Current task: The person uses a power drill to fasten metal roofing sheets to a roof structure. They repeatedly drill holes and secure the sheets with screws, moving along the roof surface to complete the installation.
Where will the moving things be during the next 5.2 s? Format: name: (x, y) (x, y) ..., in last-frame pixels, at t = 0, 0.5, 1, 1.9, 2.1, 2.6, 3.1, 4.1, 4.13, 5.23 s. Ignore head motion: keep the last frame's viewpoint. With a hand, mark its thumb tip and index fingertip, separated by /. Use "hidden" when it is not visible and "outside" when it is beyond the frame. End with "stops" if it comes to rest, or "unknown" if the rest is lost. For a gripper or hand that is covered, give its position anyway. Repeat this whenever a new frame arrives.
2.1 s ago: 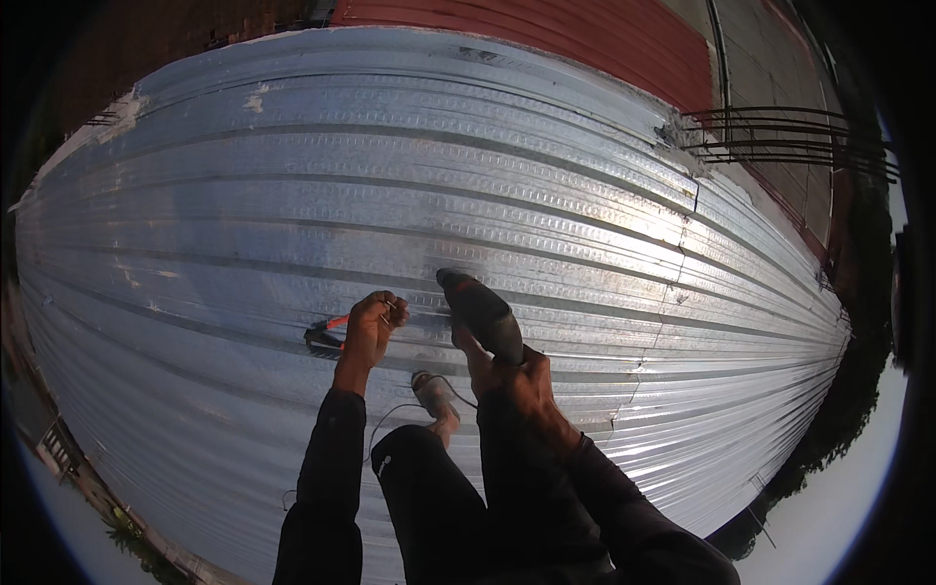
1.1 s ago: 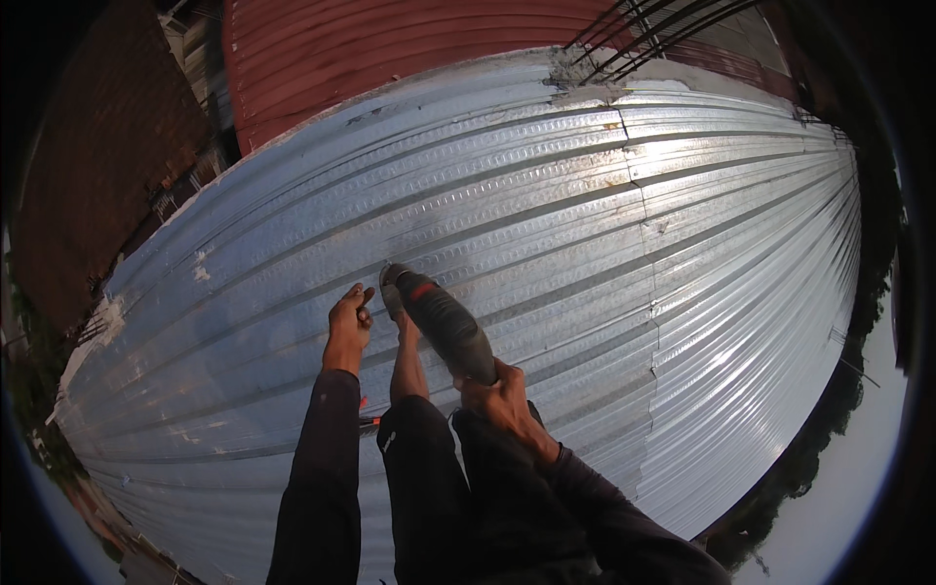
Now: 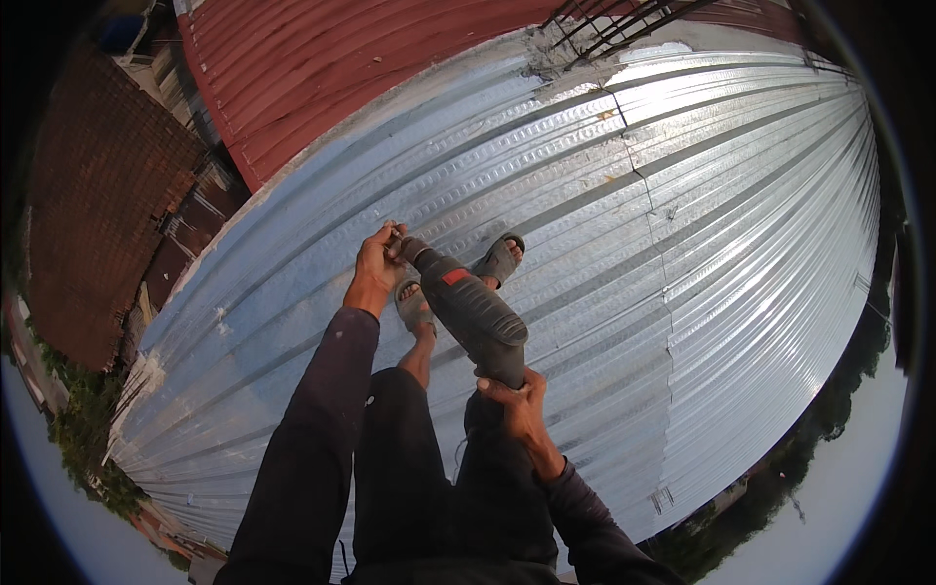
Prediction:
dark gray corded power drill: (471, 310) (540, 243) (495, 171) (517, 139) (511, 133) (508, 133) (510, 134) (505, 144) (505, 143) (498, 133)
left hand: (388, 225)/(395, 225) (465, 172)/(473, 174) (461, 138)/(467, 162) (490, 124)/(500, 141) (487, 117)/(497, 142) (504, 110)/(503, 136) (507, 109)/(496, 129) (506, 119)/(505, 142) (506, 119)/(505, 142) (496, 110)/(498, 130)
right hand: (483, 382)/(486, 369) (541, 302)/(538, 300) (491, 200)/(492, 206) (510, 162)/(514, 171) (508, 157)/(515, 167) (509, 156)/(516, 162) (515, 156)/(519, 161) (502, 174)/(513, 179) (502, 173)/(513, 179) (499, 163)/(507, 167)

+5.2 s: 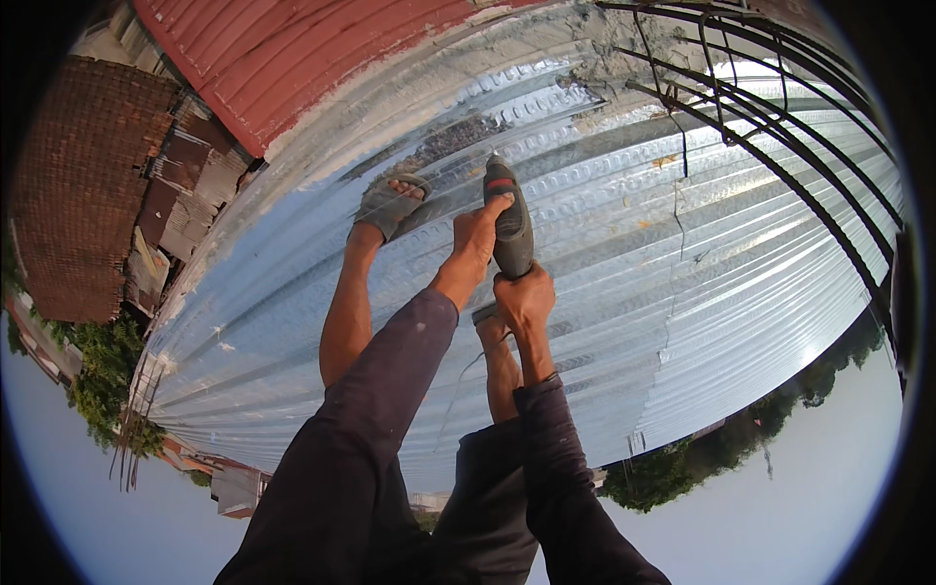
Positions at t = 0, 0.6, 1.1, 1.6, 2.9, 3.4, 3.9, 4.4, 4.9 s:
dark gray corded power drill: (509, 219) (512, 221) (514, 212) (514, 215) (573, 346) (593, 355) (582, 329) (577, 331) (580, 337)
left hand: (510, 195)/(510, 209) (506, 194)/(510, 213) (506, 184)/(507, 200) (499, 181)/(507, 205) (508, 288)/(484, 281) (527, 187)/(514, 157) (539, 112)/(534, 71) (529, 90)/(515, 69) (538, 110)/(526, 68)
right hand: (505, 274)/(515, 268) (512, 273)/(520, 264) (520, 264)/(527, 253) (525, 261)/(532, 249) (546, 391)/(544, 382) (577, 402)/(571, 381) (571, 369)/(564, 345) (568, 370)/(560, 354) (567, 370)/(561, 352)

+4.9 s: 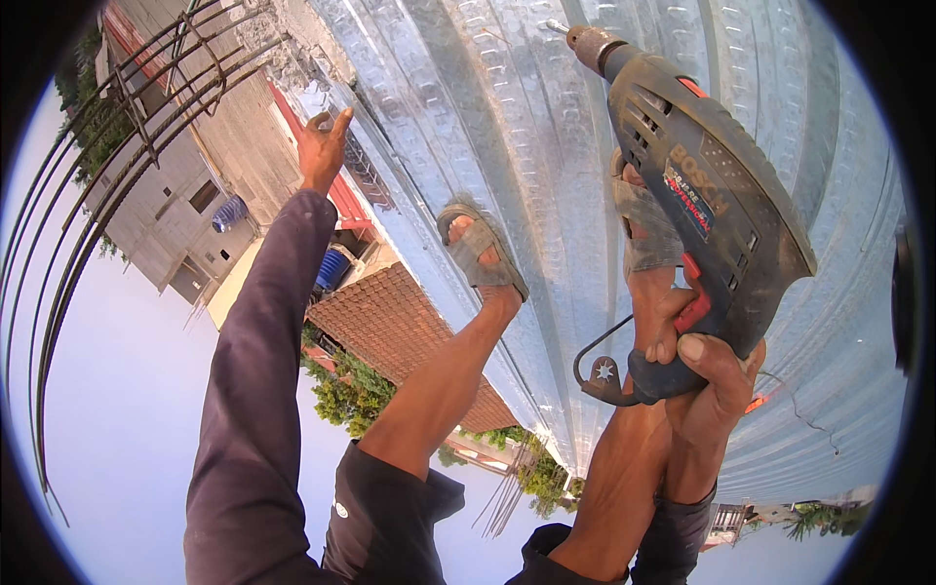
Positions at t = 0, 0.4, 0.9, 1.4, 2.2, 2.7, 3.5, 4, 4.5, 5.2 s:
dark gray corded power drill: (706, 205) (571, 267) (346, 383) (399, 442) (421, 482) (579, 531) (583, 501) (605, 460) (624, 460) (576, 501)
left hand: (348, 114)/(320, 122) (434, 356)/(444, 349) (455, 413)/(451, 403) (578, 483)/(586, 472) (795, 494)/(804, 487) (780, 508)/(781, 506) (658, 467)/(662, 460) (654, 410)/(666, 405) (674, 399)/(679, 398) (590, 430)/(594, 422)
right hand: (690, 343)/(686, 285) (581, 408)/(586, 376) (383, 472)/(408, 450) (425, 514)/(436, 513) (431, 509)/(434, 511) (579, 549)/(582, 547) (589, 521)/(590, 520) (616, 487)/(617, 485) (630, 492)/(633, 486) (589, 534)/(589, 530)

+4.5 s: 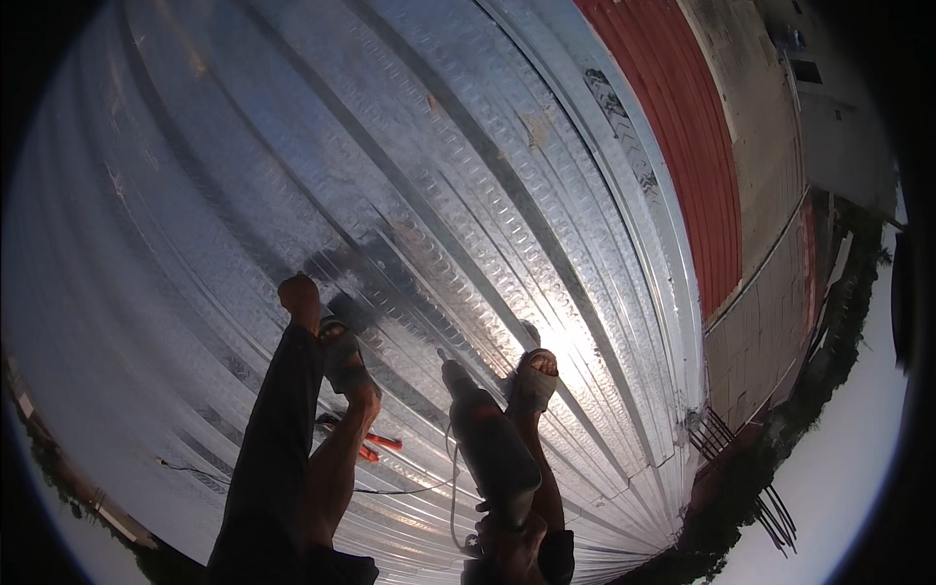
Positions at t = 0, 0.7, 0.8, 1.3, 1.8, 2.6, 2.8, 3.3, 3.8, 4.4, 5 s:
dark gray corded power drill: (491, 446) (589, 501) (613, 505) (679, 498) (679, 495) (691, 445) (682, 440) (660, 407) (665, 380) (664, 384) (678, 386)
left hand: (304, 281)/(303, 291) (534, 355)/(530, 352) (550, 359)/(546, 357) (643, 378)/(643, 379) (669, 382)/(666, 383) (678, 347)/(677, 351) (672, 354)/(670, 360) (672, 356)/(658, 358) (674, 347)/(661, 357) (671, 347)/(662, 358) (693, 393)/(669, 390)
right hand: (484, 507)/(490, 500) (565, 571)/(568, 564) (588, 573)/(589, 567) (656, 557)/(649, 548) (662, 552)/(657, 539) (694, 489)/(684, 476) (685, 481)/(674, 472) (663, 444)/(665, 436) (661, 412)/(666, 406) (661, 417)/(663, 409) (665, 419)/(662, 417)

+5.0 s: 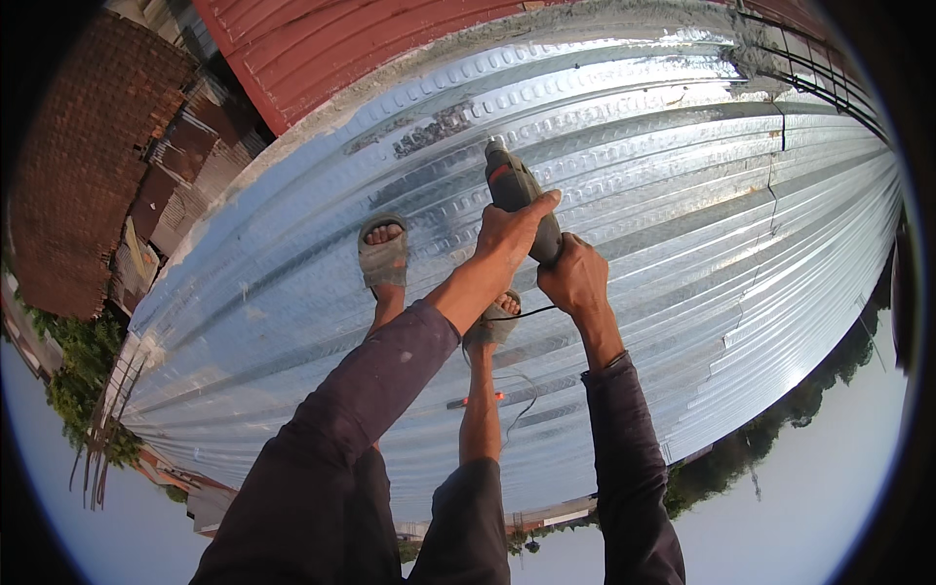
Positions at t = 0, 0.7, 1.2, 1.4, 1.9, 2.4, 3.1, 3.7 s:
left hand: (541, 192)/(526, 210) (528, 169)/(516, 189) (524, 164)/(521, 184) (525, 166)/(522, 189) (534, 171)/(529, 191) (525, 192)/(521, 205) (523, 189)/(524, 199) (536, 188)/(532, 200)
right hand: (550, 262)/(556, 250) (566, 236)/(567, 222) (570, 228)/(572, 217) (572, 227)/(573, 213) (561, 234)/(563, 193) (542, 256)/(550, 239) (549, 251)/(552, 210) (559, 249)/(564, 237)

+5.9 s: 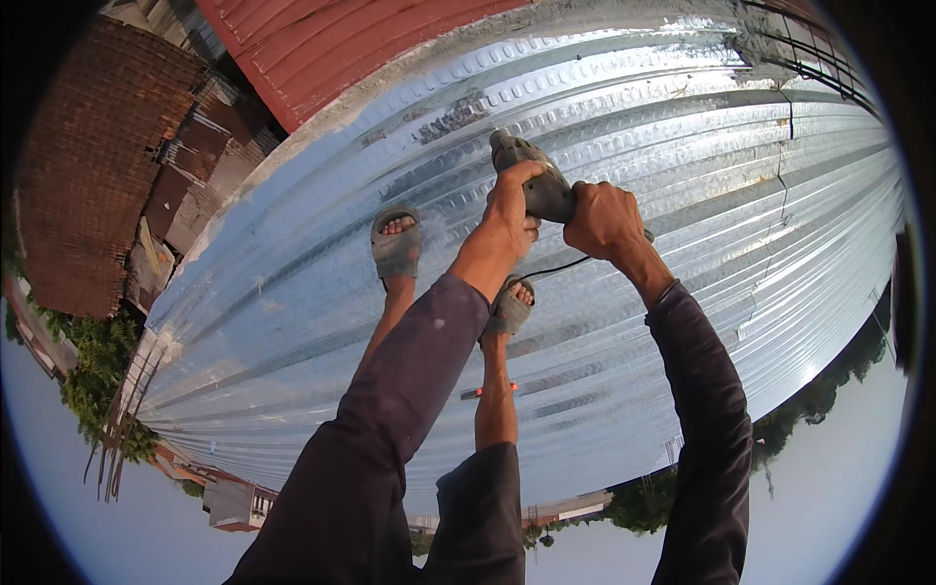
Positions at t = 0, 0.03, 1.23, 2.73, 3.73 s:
dark gray corded power drill: (535, 180) (535, 178) (554, 369) (597, 364) (582, 375)
left hand: (536, 164)/(539, 178) (536, 163)/(538, 178) (596, 336)/(590, 328) (585, 401)/(581, 337) (629, 390)/(602, 351)
right hand: (582, 217)/(582, 208) (582, 217)/(582, 208) (499, 411)/(537, 386) (559, 437)/(555, 424) (509, 434)/(548, 412)

